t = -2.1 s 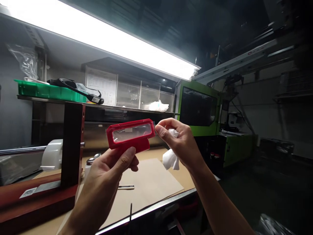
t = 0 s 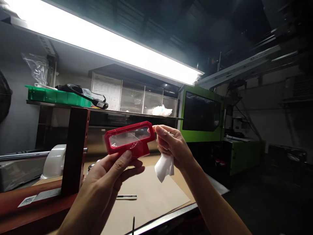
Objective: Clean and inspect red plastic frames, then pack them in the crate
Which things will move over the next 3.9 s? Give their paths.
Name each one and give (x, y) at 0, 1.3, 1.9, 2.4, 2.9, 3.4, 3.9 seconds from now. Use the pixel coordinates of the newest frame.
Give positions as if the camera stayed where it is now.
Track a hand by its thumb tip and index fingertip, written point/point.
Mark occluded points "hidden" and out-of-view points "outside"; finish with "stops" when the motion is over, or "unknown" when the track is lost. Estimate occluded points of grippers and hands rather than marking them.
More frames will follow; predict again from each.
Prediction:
red plastic frame: (130, 140) (137, 141) (137, 111) (128, 99) (132, 101) (129, 101) (126, 105)
white wiping cloth: (164, 164) (167, 167) (150, 161) (146, 153) (148, 153) (147, 154) (153, 151)
clear protective film piece: (130, 138) (136, 138) (136, 109) (128, 98) (132, 98) (129, 98) (128, 103)
left hand: (135, 150)/(137, 150) (136, 153)/(141, 150) (137, 124)/(146, 119) (136, 109)/(142, 108) (132, 113)/(137, 101) (132, 113)/(138, 102) (132, 118)/(135, 110)
right hand: (157, 127)/(150, 134) (160, 129)/(157, 138) (140, 122)/(140, 126) (133, 119)/(147, 127) (128, 123)/(145, 128) (134, 120)/(139, 124) (144, 118)/(142, 122)

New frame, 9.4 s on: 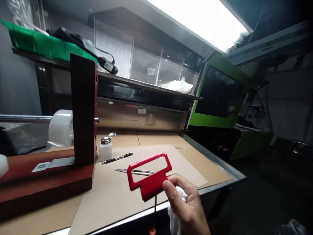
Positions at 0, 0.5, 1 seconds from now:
red plastic frame: (150, 175) outside hidden
white wiping cloth: (176, 212) outside outside

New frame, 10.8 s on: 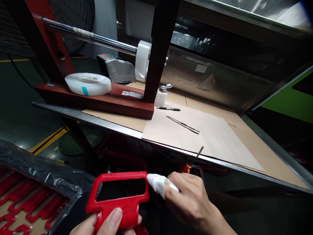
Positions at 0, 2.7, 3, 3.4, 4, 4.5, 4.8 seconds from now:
red plastic frame: hidden hidden hidden hidden (109, 90) (114, 90) (123, 88)
white wiping cloth: (160, 185) (160, 205) (159, 168) (159, 139) (158, 103) (153, 104) (155, 120)
wide roll of clear film: (143, 61) (143, 61) (143, 61) (143, 61) (143, 61) (142, 57) (141, 48)
right hand: (167, 191)/(158, 189) (162, 202)/(148, 207) unknown

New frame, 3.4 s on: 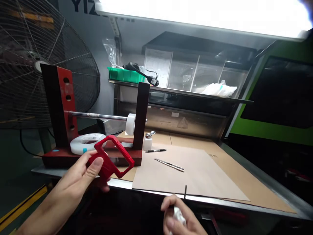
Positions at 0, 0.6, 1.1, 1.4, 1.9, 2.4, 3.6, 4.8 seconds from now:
red plastic frame: hidden (110, 153) (113, 151) (119, 149) (127, 148) stops
white wiping cloth: (147, 187) (144, 154) (141, 155) (142, 170) (147, 180) (146, 180) hidden hidden
silver utility knife: (170, 165) (170, 165) (170, 165) (170, 165) (170, 165) (170, 165) (164, 161) (139, 134)

